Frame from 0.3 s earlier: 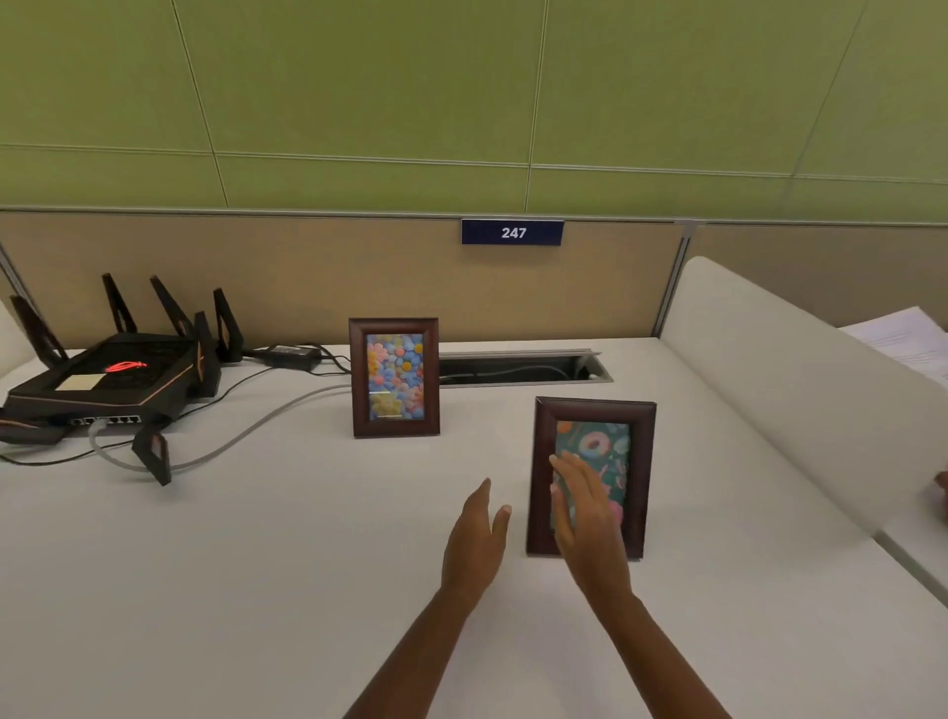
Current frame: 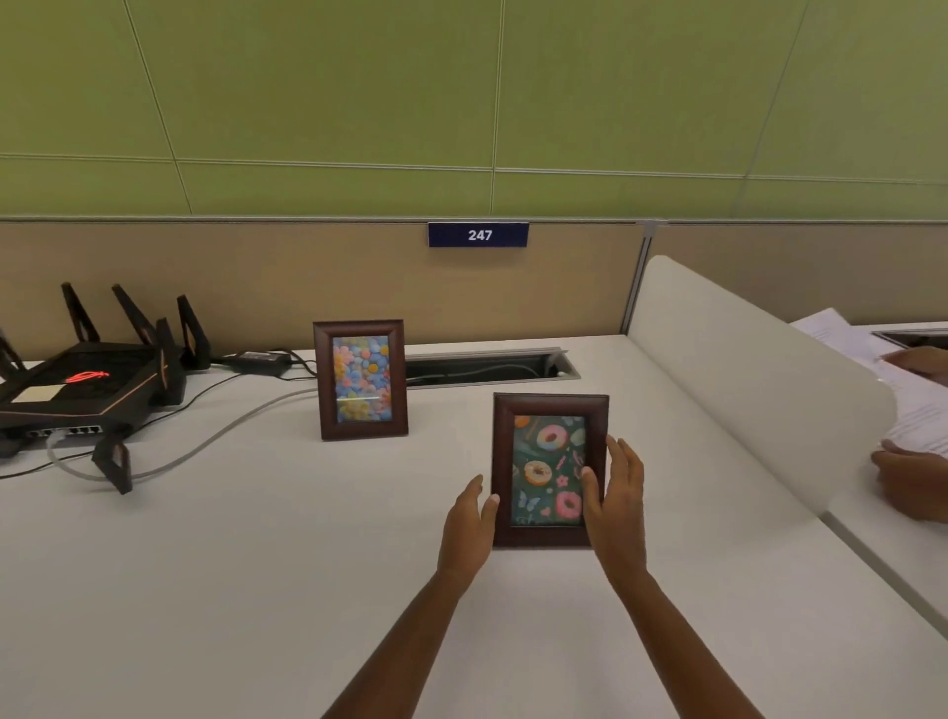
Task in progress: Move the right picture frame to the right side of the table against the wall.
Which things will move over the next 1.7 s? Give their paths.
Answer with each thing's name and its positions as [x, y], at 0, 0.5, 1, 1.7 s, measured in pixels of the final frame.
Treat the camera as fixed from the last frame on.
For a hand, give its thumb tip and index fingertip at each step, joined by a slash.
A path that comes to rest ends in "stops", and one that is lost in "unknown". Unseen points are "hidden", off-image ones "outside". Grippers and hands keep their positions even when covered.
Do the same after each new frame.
dark wooden picture frame with donut print: [550, 470] [547, 469] [580, 430] [614, 377]
left hand: [493, 496]/[479, 476] [491, 503]/[489, 493] [520, 439]/[526, 436] [563, 393]/[567, 390]
right hand: [588, 470]/[607, 438] [588, 511]/[593, 499] [600, 457]/[599, 449] [632, 390]/[629, 374]

